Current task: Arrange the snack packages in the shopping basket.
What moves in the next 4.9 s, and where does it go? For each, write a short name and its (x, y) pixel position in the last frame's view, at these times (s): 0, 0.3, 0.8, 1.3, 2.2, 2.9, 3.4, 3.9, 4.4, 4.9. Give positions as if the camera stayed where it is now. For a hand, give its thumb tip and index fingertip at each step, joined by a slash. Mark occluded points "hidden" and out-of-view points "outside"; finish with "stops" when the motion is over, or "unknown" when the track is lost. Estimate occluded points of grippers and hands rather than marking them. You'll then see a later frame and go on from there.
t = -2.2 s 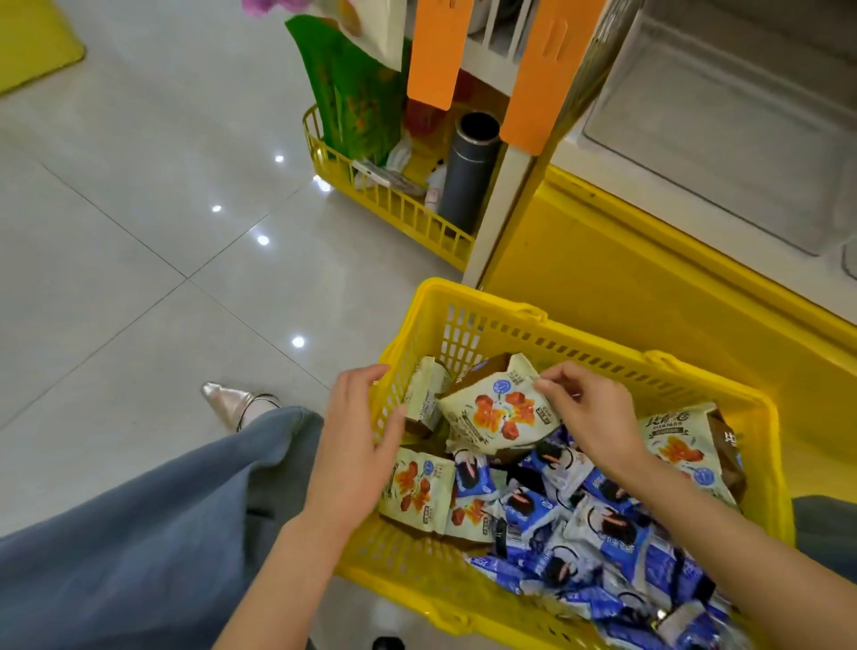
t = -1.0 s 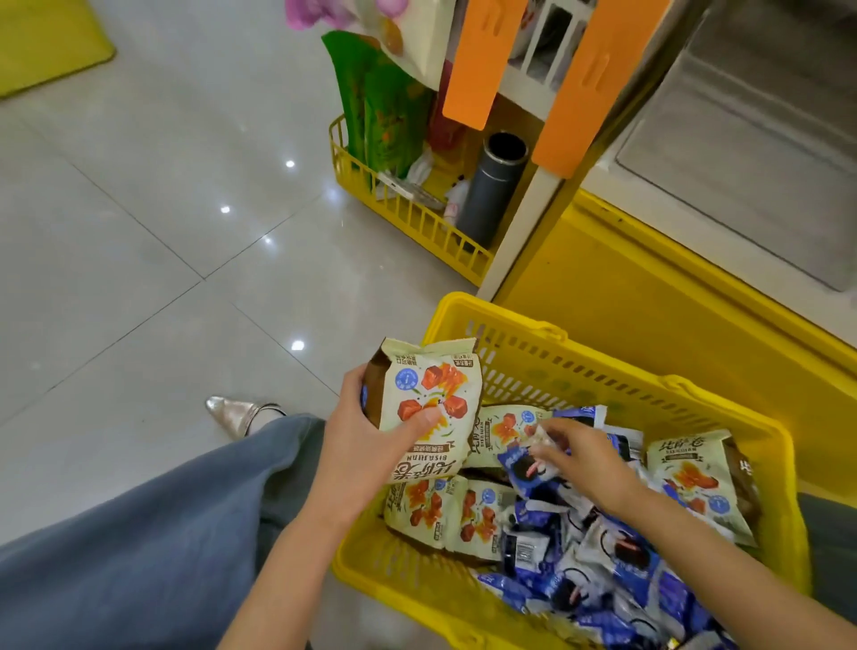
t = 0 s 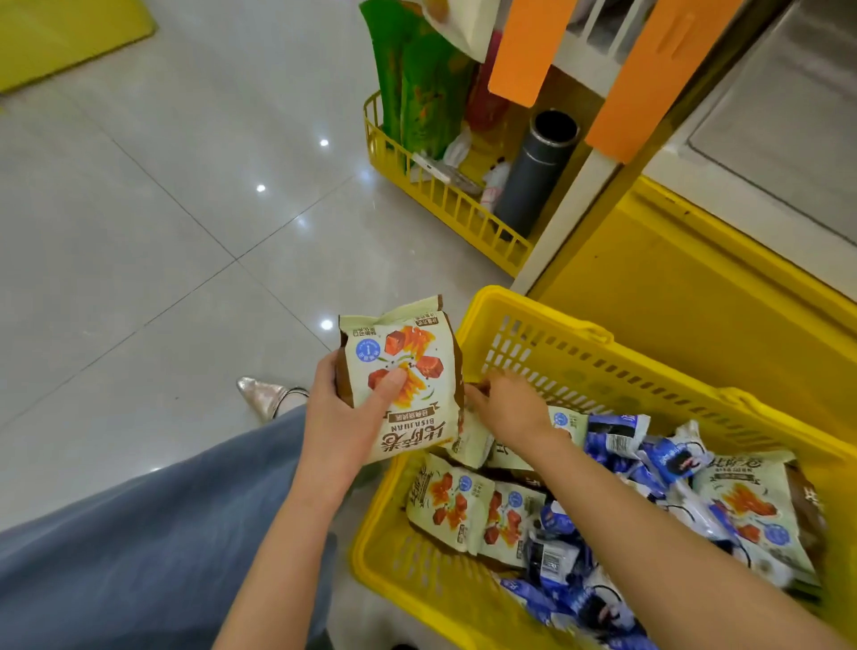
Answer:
cream and brown snack bag: (400, 382) (403, 380) (417, 384) (418, 383) (490, 482) (449, 497) stops
cream and brown snack bag: (471, 437) (482, 431) (500, 420) (499, 414) (483, 409) (483, 409) (483, 409) (483, 409) hidden hidden
cream and brown snack bag: (758, 512) (758, 512) (758, 512) (758, 512) (758, 512) (758, 512) (750, 493) (692, 425) (494, 401) (492, 400)
yellow shopping basket: (616, 496) (616, 496) (616, 496) (616, 496) (620, 521) (624, 518) (606, 523) (607, 526) (627, 517) (623, 513)
left hand: (400, 369)/(365, 348) (402, 367)/(364, 343) (419, 374)/(382, 347) (421, 373)/(384, 343) (413, 433)/(419, 423) (418, 427)/(419, 433) (450, 374)/(440, 356) (439, 391)/(435, 398) (439, 390)/(439, 395) (438, 390)/(432, 379)
right hand: (465, 381)/(482, 392) (498, 416)/(523, 426) (520, 439)/(527, 434) (523, 441)/(528, 437) (505, 459)/(536, 429) (565, 480)/(563, 437) (750, 492)/(797, 501) (734, 409)/(736, 384) (506, 414)/(521, 406) (566, 430)/(575, 401)

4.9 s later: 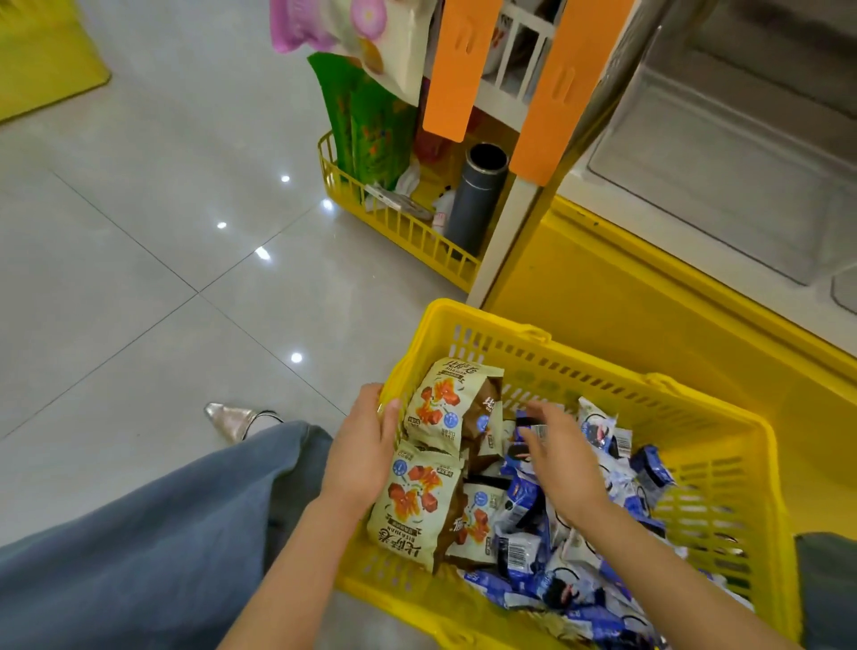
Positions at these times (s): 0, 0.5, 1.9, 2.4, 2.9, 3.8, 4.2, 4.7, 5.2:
yellow shopping basket: (569, 489) (549, 503) (549, 503) (549, 503) (549, 503) (549, 503) (549, 503) (549, 503) (576, 507)
blue and white cookie packet: hidden hidden hidden hidden hidden (574, 478) (607, 452) (640, 440) (626, 448)
blue and white cookie packet: hidden hidden hidden (663, 565) (646, 578) (654, 579) (707, 526) (690, 460) (689, 467)
bunch of blue cookie packets: hidden (595, 497) (621, 470) (664, 449) (673, 458) (673, 458) hidden hidden hidden
left hand: (396, 395)/(392, 386) (520, 451)/(526, 428) (598, 452)/(602, 443) (610, 444)/(611, 413) (598, 644)/(590, 570) (578, 473)/(576, 464) (615, 452)/(612, 438) (651, 443)/(625, 414) (392, 409)/(383, 379)
right hand: (519, 424)/(526, 398) (589, 508)/(614, 465) (613, 508)/(627, 466) (699, 461)/(698, 452) (626, 577)/(634, 538) (655, 596)/(652, 529) (691, 523)/(693, 488) (709, 453)/(718, 419) (499, 494)/(488, 466)

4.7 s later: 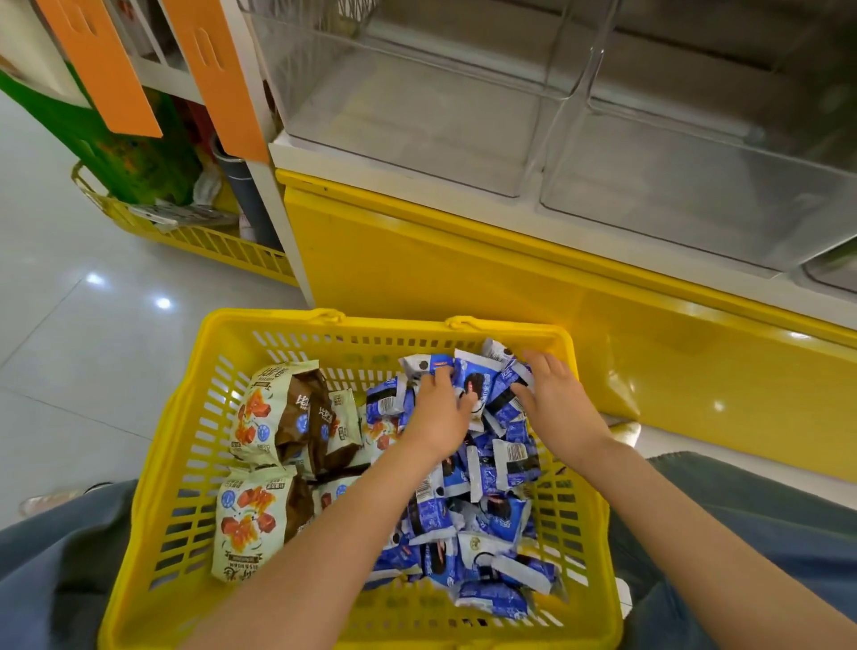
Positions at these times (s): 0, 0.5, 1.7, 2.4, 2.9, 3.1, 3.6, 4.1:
cream and brown snack bag: (332, 496) (339, 520) (272, 511) (246, 517) (255, 524) stops
yellow shopping basket: (372, 482) (412, 472) (316, 504) (355, 479) (344, 476) (346, 456) (330, 426) (338, 433)
left hand: (469, 385)/(451, 364) (160, 451)/(148, 422) (311, 548)/(278, 428) (134, 474)/(153, 458) (154, 451)/(181, 459) (167, 428)/(187, 441) stops
right hand: (514, 377)/(521, 342) (350, 484)/(342, 459) (326, 477)/(282, 485) (251, 468)/(274, 459) (305, 469)/(317, 444) (369, 447)/(365, 430) (380, 427)/(386, 416) (374, 440)/(394, 431)

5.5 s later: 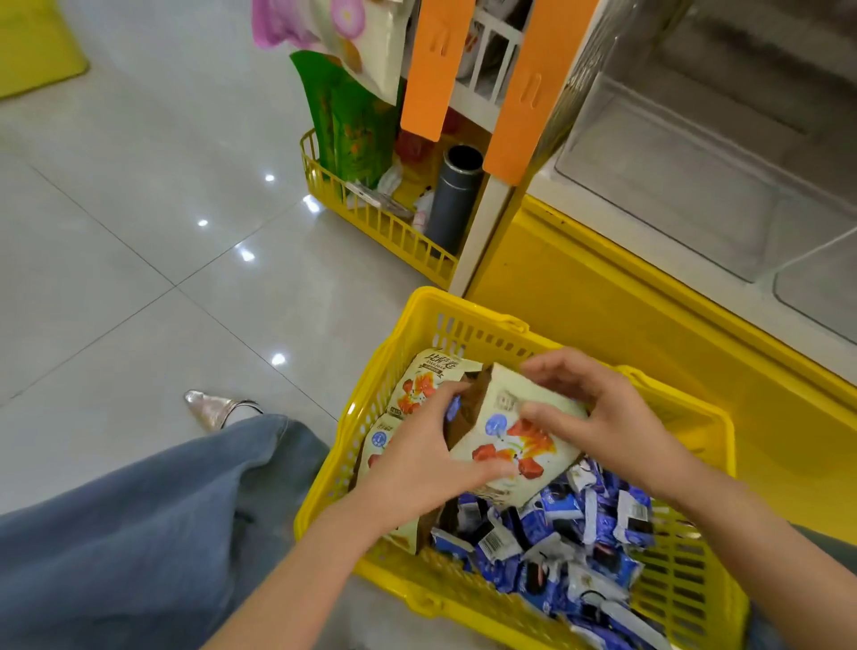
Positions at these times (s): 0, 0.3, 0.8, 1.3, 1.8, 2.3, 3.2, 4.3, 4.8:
cream and brown snack bag: (516, 436) (463, 411) (432, 379) stops
yellow shopping basket: (525, 476) (525, 476) (534, 461) (534, 473) stops
blue and white cookie packet: hidden hidden hidden hidden hidden (523, 494) (516, 452) (555, 387) hidden
pair of blue cookie packets: hidden hidden hidden hidden hidden hidden hidden (658, 438) (660, 456)
left hand: (519, 466)/(487, 390) (426, 371)/(435, 367) (370, 400)/(369, 400) (450, 428)/(459, 397) (559, 537)/(522, 480) (546, 498)/(540, 462) (527, 473)/(503, 437) (561, 405)/(536, 372) (504, 487)/(498, 459)
right hand: (525, 407)/(515, 368) (469, 400)/(479, 369) (443, 373)/(465, 366) (528, 497)/(533, 452) (582, 455)/(594, 427) (586, 490)/(586, 481) (533, 559)/(542, 513) (676, 423)/(676, 423) (540, 510)/(525, 491)

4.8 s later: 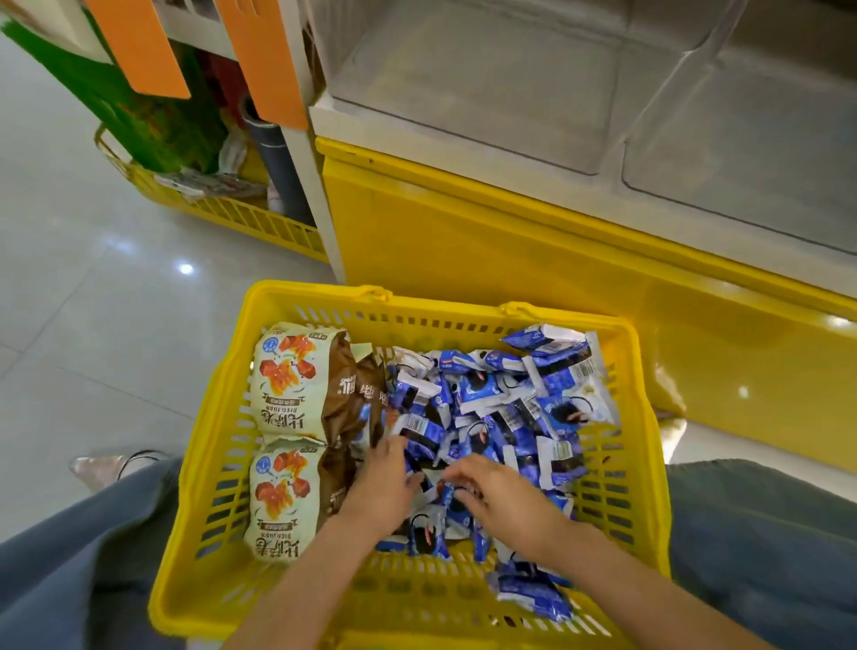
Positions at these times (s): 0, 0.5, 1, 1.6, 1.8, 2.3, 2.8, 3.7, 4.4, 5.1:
cream and brown snack bag: hidden hidden hidden hidden (364, 519) (364, 519) (364, 519) (405, 505) (389, 481) (269, 521)
blue and white cookie packets: hidden hidden (378, 461) (341, 462) (314, 461) (316, 465) (298, 456) (274, 449) (236, 428) (183, 484)
blue and white cookie packet: hidden hidden (427, 528) (427, 528) (427, 528) (415, 527) (423, 439) hidden hidden hidden
left hand: (422, 466)/(414, 437) (412, 489)/(416, 451) (361, 444)/(371, 462) (344, 449)/(349, 423) (329, 435)/(311, 416) (331, 443)/(315, 423) (320, 439)/(303, 416) (291, 429)/(282, 410) (254, 409)/(239, 400) (173, 464)/(209, 422)
right hand: (453, 486)/(438, 468) (471, 497)/(437, 465) (445, 491)/(432, 466) (350, 436)/(349, 436) (404, 432)/(399, 417) (416, 546)/(419, 493) (417, 462)/(422, 420) (404, 492)/(410, 456) (419, 454)/(442, 465) (314, 455)/(313, 440)

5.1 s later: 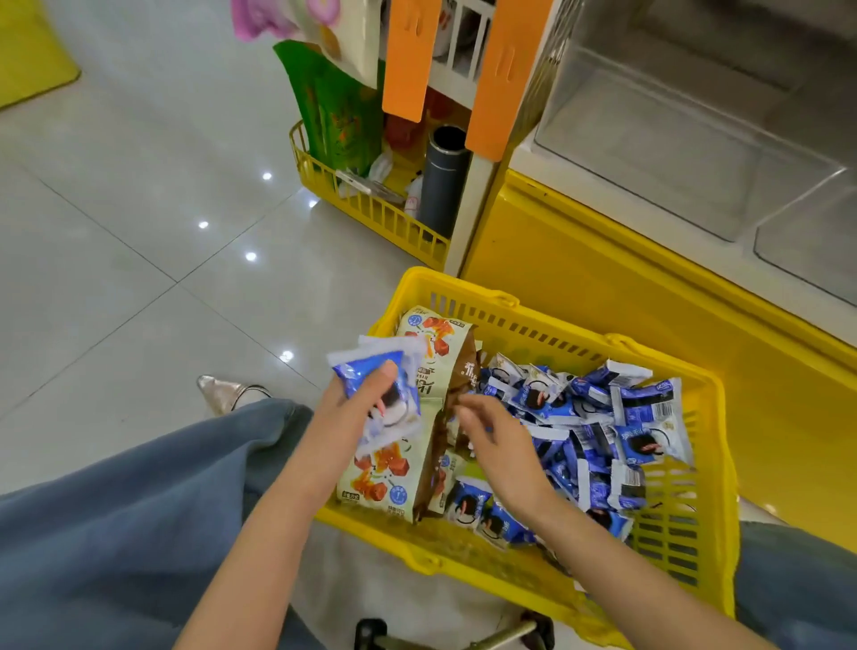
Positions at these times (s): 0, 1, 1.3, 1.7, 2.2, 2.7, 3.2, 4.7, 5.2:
yellow shopping basket: (536, 449) (541, 445) (538, 441) (518, 445) stops
blue and white cookie packet: (467, 504) (476, 495) (473, 487) (473, 487) (473, 487) (483, 454) (490, 473) hidden hidden
left hand: (397, 367)/(395, 353) (365, 387)/(360, 393) (364, 373)/(358, 348) (564, 500)/(562, 478) (565, 553)/(556, 529) (511, 440)/(507, 426) (519, 459)/(509, 448) (593, 372)/(580, 370) (482, 459)/(504, 445)
right hand: (457, 404)/(449, 396) (476, 493)/(492, 463) (578, 483)/(583, 459) (598, 522)/(627, 485) (603, 478)/(622, 464) (532, 490)/(529, 467) (581, 494)/(608, 456) (607, 377)/(606, 370) (519, 484)/(516, 448)

